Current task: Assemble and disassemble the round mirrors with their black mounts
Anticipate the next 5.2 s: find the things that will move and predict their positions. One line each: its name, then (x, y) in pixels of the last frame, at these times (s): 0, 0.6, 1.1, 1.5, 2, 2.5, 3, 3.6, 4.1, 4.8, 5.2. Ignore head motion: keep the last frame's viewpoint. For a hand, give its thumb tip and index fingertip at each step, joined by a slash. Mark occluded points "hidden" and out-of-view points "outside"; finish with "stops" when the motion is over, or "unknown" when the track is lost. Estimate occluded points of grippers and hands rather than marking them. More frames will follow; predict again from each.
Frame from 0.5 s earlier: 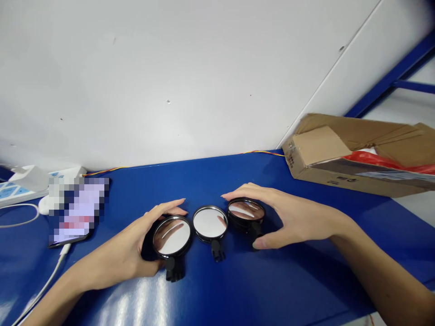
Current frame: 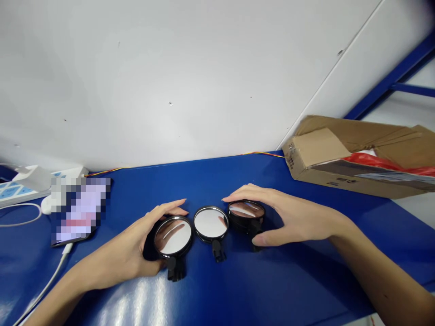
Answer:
round mirror with black back: (246, 209) (244, 195) (254, 200) (170, 227) (164, 226) (158, 248) (140, 218) (152, 195) (178, 222) (166, 224) (169, 210)
small black mount: hidden hidden hidden hidden (195, 218) (199, 243) (249, 156) (219, 186) (207, 194) hidden hidden
left hand: (164, 264)/(185, 206) (164, 264)/(184, 204) (163, 236)/(172, 192) (150, 231)/(169, 206) (165, 224)/(172, 226) (166, 226)/(170, 221) (142, 196)/(143, 197) (152, 200)/(148, 190) (172, 221)/(177, 216) (165, 221)/(169, 215) (160, 215)/(165, 207)
right hand: (252, 243)/(226, 203) (240, 198)/(228, 194) (241, 191)/(218, 176) (138, 247)/(161, 232) (186, 235)/(197, 228) (170, 256)/(209, 262) (241, 140)/(251, 172) (205, 194)/(203, 193) (207, 200)/(204, 197) (181, 248)/(195, 243) (191, 213)/(195, 220)

